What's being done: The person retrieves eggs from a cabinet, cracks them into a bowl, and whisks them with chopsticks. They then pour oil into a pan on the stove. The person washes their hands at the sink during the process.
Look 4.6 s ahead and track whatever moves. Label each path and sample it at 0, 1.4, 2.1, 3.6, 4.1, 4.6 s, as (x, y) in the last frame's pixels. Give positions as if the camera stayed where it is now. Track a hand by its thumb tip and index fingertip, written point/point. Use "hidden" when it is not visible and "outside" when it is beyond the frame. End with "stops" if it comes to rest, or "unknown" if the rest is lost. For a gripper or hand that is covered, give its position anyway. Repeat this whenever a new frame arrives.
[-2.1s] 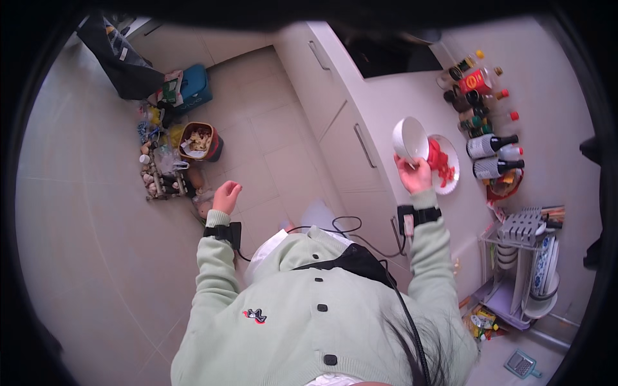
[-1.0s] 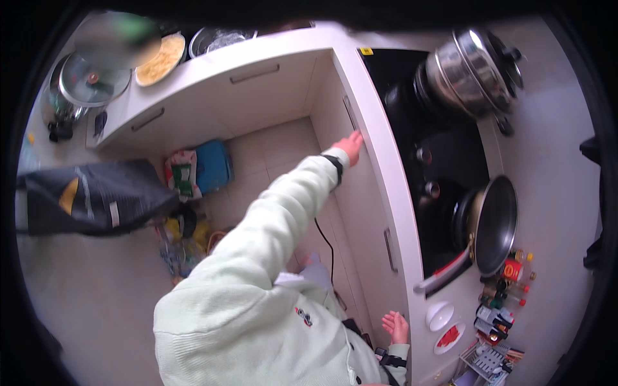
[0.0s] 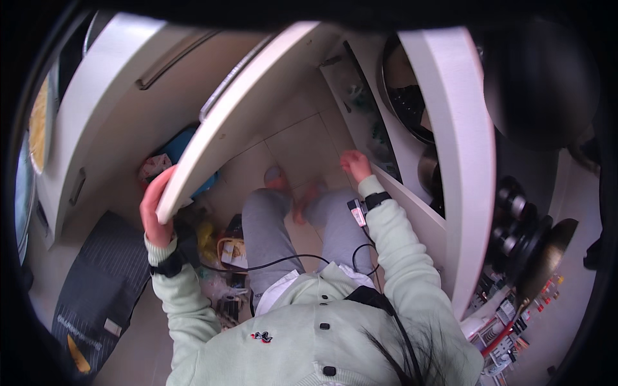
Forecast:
white cabinet door: (246, 111) (229, 108) stops
clear plastic bag: (353, 95) (351, 77) (353, 79) (351, 82) (346, 85) (355, 81)
left hand: (152, 196)/(169, 170) (312, 129)/(318, 122) (318, 148)/(324, 141) (309, 108)/(319, 101) stops
right hand: (344, 155)/(341, 153) (352, 78)/(356, 70) (351, 67)/(358, 62) (368, 81)/(373, 76) (364, 85)/(370, 78) (371, 86)/(377, 76)

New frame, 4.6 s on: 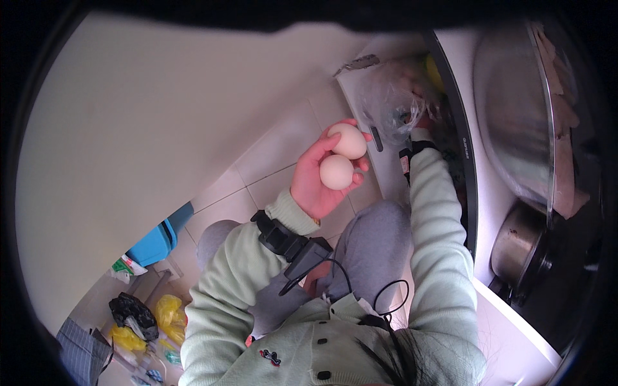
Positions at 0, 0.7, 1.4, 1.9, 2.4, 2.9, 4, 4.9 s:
pale egg: hidden hidden (423, 236) hidden outside outside outside outside
pale egg: (336, 172) (330, 175) outside hidden hidden hidden hidden (555, 356)
pale egg: (348, 141) (344, 143) (404, 384) hidden hidden hidden hidden hidden
left hand: (331, 134)/(352, 122) (327, 135)/(349, 125) (377, 365)/(410, 307) unknown
right hand: (401, 112)/(408, 98) (408, 115)/(420, 104) (411, 239)/(418, 217) unknown

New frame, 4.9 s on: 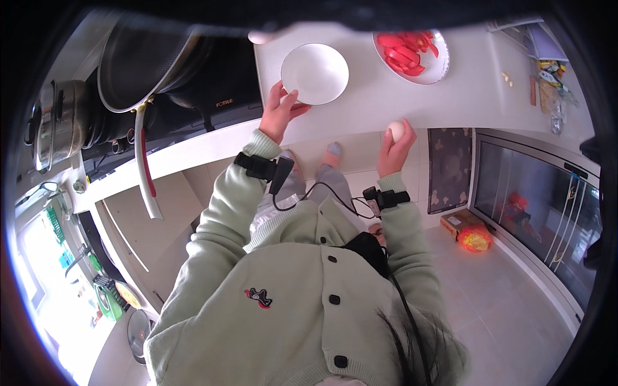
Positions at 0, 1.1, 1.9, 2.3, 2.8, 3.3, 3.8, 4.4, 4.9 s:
pale egg: (397, 131) (401, 135) (331, 78) (317, 73) (322, 71) (322, 70) (321, 59) (323, 62) (325, 69)
left hand: (292, 91)/(290, 80) (255, 95)/(260, 87) (323, 88)/(330, 60) (314, 85)/(315, 61) (321, 84)/(320, 61) (317, 83)/(319, 60) (307, 74)/(321, 49) (308, 77)/(322, 52) (312, 84)/(312, 58)
right hand: (388, 131)/(405, 119) (390, 134)/(408, 125) (342, 57)/(333, 69) (322, 83)/(324, 64) (326, 81)/(324, 61) (330, 79)/(325, 57) (341, 67)/(327, 47) (345, 70)/(329, 48) (344, 79)/(332, 54)

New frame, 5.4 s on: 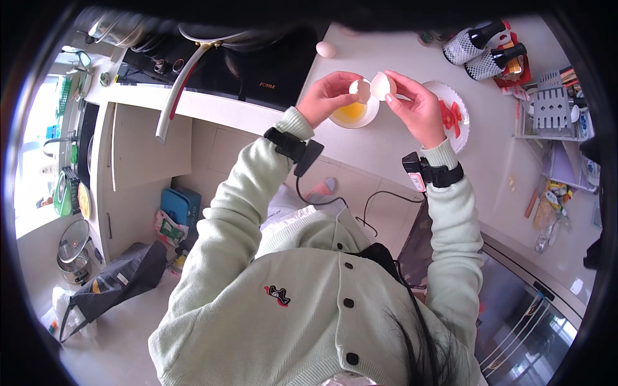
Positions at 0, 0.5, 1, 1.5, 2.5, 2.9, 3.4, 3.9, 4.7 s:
pale egg: (372, 89) (281, 156) (213, 253) hidden hidden hidden hidden hidden hidden
pale egg: (326, 49) (326, 49) (326, 49) (326, 49) (405, 135) (401, 180) (395, 178) (380, 109) (361, 82)
left hand: (356, 98)/(362, 82) (271, 174)/(271, 147) (217, 260)/(211, 254) (234, 231)/(234, 227) (296, 113)/(305, 106) (303, 109)/(311, 104) (299, 102)/(307, 99) (348, 89)/(361, 78) (352, 90)/(365, 74)
right hand: (387, 99)/(387, 75) (285, 169)/(271, 150) (253, 210)/(242, 192) (359, 58)/(363, 53) (411, 132)/(409, 123) (399, 177)/(409, 175) (389, 171)/(407, 172) (397, 108)/(384, 100) (359, 92)/(367, 79)

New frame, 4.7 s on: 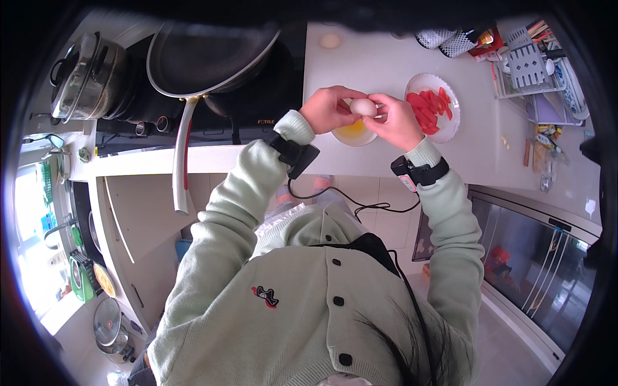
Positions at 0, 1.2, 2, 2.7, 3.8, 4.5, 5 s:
pale egg: (363, 107) (370, 102) (370, 111) (370, 118) (379, 117) (357, 105) (287, 170)
pale egg: (330, 41) (330, 41) (330, 41) (330, 41) (330, 41) (330, 41) (340, 48)
left hand: (357, 119)/(365, 98) (363, 116)/(367, 94) (352, 122)/(366, 102) (349, 125)/(366, 108) (353, 126)/(372, 105) (351, 116)/(351, 96) (282, 183)/(280, 161)
right hand: (364, 118)/(366, 101) (369, 113)/(369, 92) (377, 120)/(369, 100) (382, 122)/(372, 106) (388, 128)/(379, 103) (363, 115)/(361, 90) (339, 57)/(327, 44)

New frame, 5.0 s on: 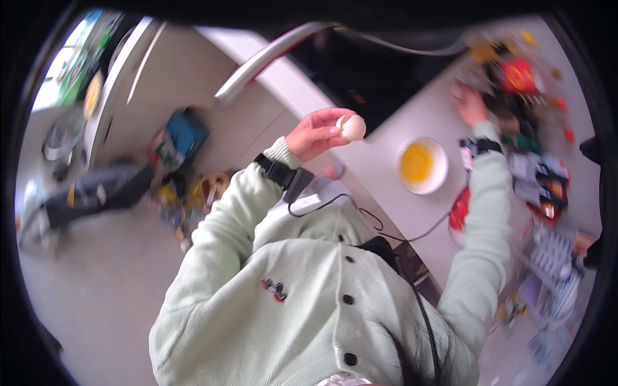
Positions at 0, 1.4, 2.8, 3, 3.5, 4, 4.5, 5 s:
pale egg: (459, 92) (415, 236) (442, 143) (442, 138) (444, 141) (447, 143) (447, 148) (444, 152)
left hand: (332, 132)/(345, 115) (298, 109)/(302, 110) (433, 146)/(445, 136) (432, 142)/(443, 132) (433, 148)/(444, 136) (434, 150)/(448, 136) (434, 156)/(448, 141) (432, 162)/(446, 143)
right hand: (450, 95)/(453, 78) (416, 235)/(420, 232) (451, 143)/(445, 140) (435, 147)/(443, 136) (435, 150)/(442, 137) (439, 149)/(447, 137) (438, 155)/(447, 140) (436, 158)/(446, 142)

